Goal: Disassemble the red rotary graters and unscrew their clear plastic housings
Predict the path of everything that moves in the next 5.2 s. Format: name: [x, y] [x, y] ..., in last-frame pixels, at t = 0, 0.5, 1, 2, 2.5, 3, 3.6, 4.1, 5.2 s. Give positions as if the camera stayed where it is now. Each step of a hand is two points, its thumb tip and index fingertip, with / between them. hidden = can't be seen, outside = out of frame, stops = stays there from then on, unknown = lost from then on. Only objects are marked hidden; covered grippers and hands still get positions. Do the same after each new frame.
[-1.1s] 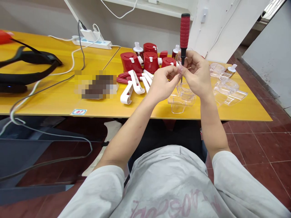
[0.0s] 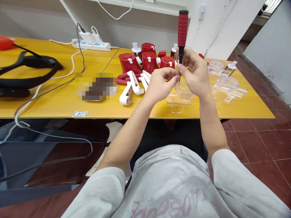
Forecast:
red and black screwdriver: [181, 47] [184, 47] [181, 47] [185, 47] [190, 48] [195, 50] [192, 49] [192, 49] [205, 56]
left hand: [182, 76]/[179, 80] [185, 76]/[178, 81] [183, 77]/[179, 79] [180, 77]/[181, 79] [182, 78]/[180, 78] [184, 77]/[181, 79] [179, 78]/[180, 80] [175, 79]/[181, 78] [192, 98]/[188, 82]
right hand: [175, 62]/[174, 50] [172, 62]/[175, 55] [174, 62]/[176, 47] [175, 66]/[176, 52] [179, 65]/[178, 50] [181, 68]/[187, 36] [178, 52]/[181, 51] [182, 60]/[193, 20] [192, 56]/[201, 51]

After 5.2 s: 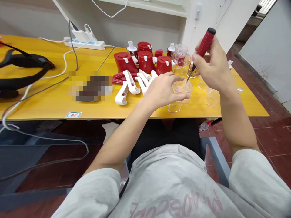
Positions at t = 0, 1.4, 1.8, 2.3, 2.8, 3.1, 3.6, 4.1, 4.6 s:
red and black screwdriver: [200, 55] [196, 54] [195, 53] [197, 52] [195, 53] [197, 52] [198, 51] [196, 51] [198, 52]
right hand: [188, 55]/[196, 50] [190, 39]/[190, 43] [192, 48]/[185, 35] [201, 46]/[189, 11] [196, 45]/[189, 17] [195, 46]/[192, 17] [195, 51]/[194, 17] [191, 52]/[190, 28] [192, 52]/[193, 27]

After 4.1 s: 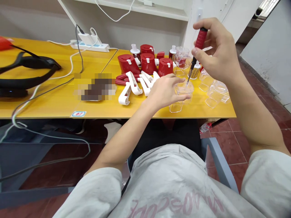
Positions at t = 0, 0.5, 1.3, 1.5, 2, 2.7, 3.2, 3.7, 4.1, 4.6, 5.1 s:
right hand: [193, 54]/[192, 32] [193, 54]/[194, 31] [195, 54]/[191, 29] [196, 47]/[194, 28] [194, 56]/[192, 28] [193, 53]/[190, 30] [196, 54]/[191, 20] [195, 55]/[196, 25] [198, 58]/[202, 22] [201, 55]/[200, 21] [200, 57]/[197, 23]

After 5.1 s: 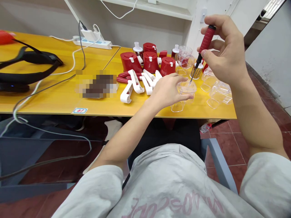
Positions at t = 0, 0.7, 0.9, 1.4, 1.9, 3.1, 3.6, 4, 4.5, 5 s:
right hand: [204, 58]/[203, 23] [199, 57]/[203, 16] [199, 58]/[204, 18] [200, 59]/[206, 16] [197, 55]/[199, 25] [201, 56]/[207, 16] [194, 55]/[196, 27] [198, 55]/[205, 23] [197, 58]/[200, 22] [195, 58]/[202, 27]

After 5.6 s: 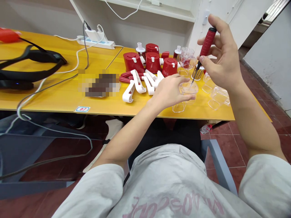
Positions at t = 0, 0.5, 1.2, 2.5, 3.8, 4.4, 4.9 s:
red and black screwdriver: [203, 54] [204, 53] [207, 50] [244, 79] hidden [210, 66] [207, 65]
left hand: [194, 97]/[190, 81] [193, 97]/[190, 81] [194, 98]/[190, 81] [173, 83]/[171, 86] [188, 102]/[178, 87] [184, 98]/[176, 74] [182, 98]/[171, 74]
right hand: [202, 62]/[207, 18] [200, 62]/[207, 17] [204, 56]/[216, 6] [241, 89]/[282, 62] unknown

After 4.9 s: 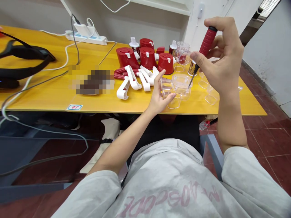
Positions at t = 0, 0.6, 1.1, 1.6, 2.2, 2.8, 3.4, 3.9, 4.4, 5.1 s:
left hand: [177, 92]/[166, 68] [175, 96]/[165, 70] stops
right hand: [190, 57]/[203, 28] [197, 52]/[202, 30] [197, 52]/[197, 24] [197, 54]/[198, 24] [198, 50]/[197, 27] [199, 57]/[200, 16] [196, 53]/[198, 30] [202, 57]/[205, 9] [203, 56]/[206, 16] [196, 57]/[205, 7]

